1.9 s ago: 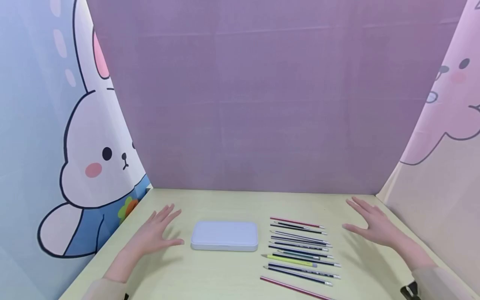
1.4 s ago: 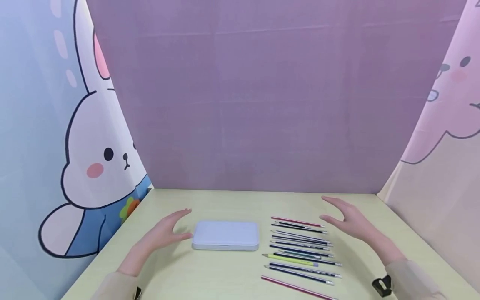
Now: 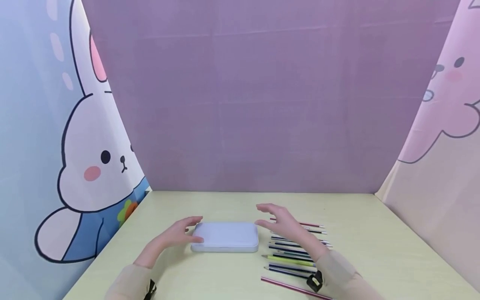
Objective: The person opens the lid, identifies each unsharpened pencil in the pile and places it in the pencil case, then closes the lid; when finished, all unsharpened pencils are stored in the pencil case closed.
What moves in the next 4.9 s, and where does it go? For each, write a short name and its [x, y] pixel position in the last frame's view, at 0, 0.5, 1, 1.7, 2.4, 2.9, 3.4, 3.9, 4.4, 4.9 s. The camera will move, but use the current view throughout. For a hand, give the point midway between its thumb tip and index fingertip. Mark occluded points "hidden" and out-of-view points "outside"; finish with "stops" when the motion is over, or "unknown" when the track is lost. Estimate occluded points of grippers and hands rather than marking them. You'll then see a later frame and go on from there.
pale lavender pencil case: [225, 237] [223, 236] [221, 235] [219, 230] [216, 229] [214, 228] [214, 228] [218, 230] [223, 232] [224, 232]
right hand: [254, 215] [233, 227] [226, 240] [227, 234] [225, 229] [223, 226] [225, 226] [226, 224] [235, 215] [244, 211]

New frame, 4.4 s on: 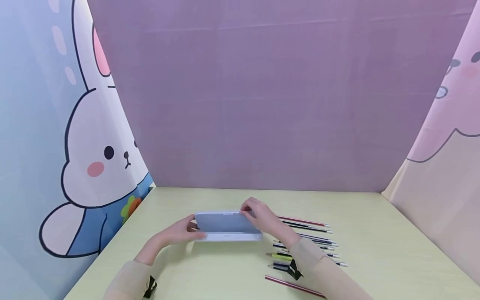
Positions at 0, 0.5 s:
right hand: [239, 214] [248, 209]

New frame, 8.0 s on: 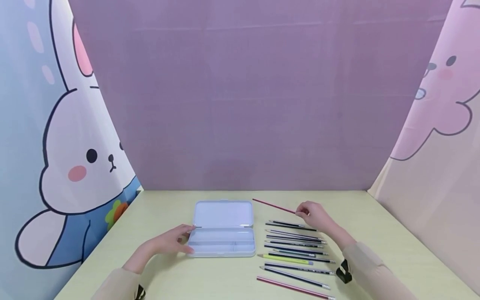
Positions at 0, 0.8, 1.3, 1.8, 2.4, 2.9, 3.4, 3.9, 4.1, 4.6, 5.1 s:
red striped unsharpened pencil: [278, 207] [251, 214] [235, 221] [226, 229] [223, 230] [220, 231] [222, 234] stops
right hand: [295, 214] [269, 217] [253, 222] [243, 227] [240, 229] [237, 231] [238, 229] [249, 220] [259, 217] [281, 217] [299, 221]

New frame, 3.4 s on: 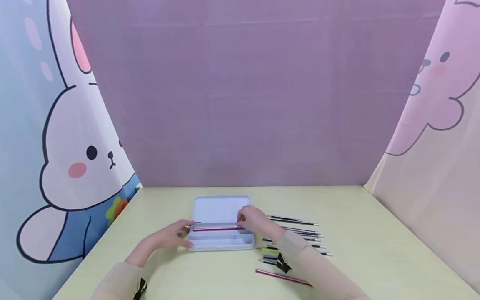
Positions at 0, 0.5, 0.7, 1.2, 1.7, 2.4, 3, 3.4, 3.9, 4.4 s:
right hand: [236, 224] [247, 215] [257, 212] [278, 212] [296, 216] [307, 224] [305, 227] [307, 228] [308, 227] [306, 220]

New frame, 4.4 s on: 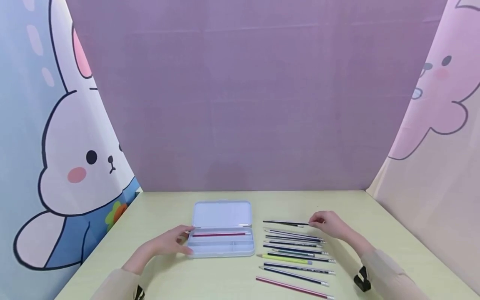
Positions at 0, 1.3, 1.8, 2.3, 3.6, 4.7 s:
black unsharpened pencil: [290, 223] [266, 222] [252, 221] [238, 222] [222, 234] [221, 237]
right hand: [308, 225] [284, 221] [271, 220] [258, 223] [239, 235] [237, 235]

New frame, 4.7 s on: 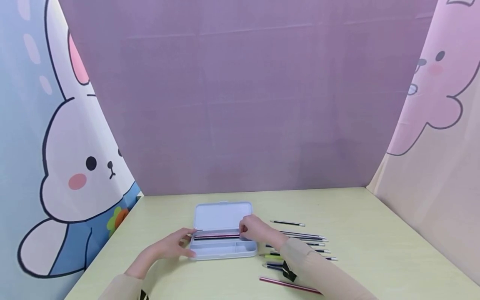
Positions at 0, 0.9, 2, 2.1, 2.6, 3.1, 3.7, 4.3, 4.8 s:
right hand: [238, 237] [242, 228] [270, 224] [275, 225] [293, 229] [303, 234] [308, 238] [311, 241] [309, 234]

